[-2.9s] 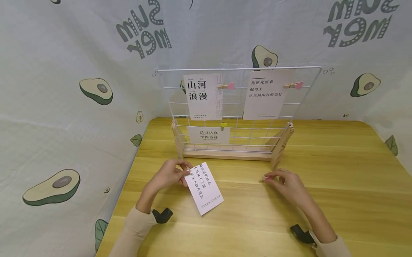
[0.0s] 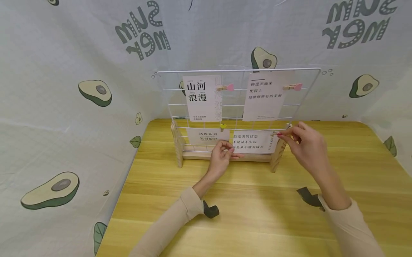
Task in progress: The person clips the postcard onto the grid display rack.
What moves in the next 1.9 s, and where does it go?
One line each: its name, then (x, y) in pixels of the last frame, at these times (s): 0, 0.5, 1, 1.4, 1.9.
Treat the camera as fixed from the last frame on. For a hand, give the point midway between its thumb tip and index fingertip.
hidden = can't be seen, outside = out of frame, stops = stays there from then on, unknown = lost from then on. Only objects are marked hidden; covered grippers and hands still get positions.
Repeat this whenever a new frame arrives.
right hand: (289, 137) (288, 134) (285, 132) (284, 131) (282, 128)

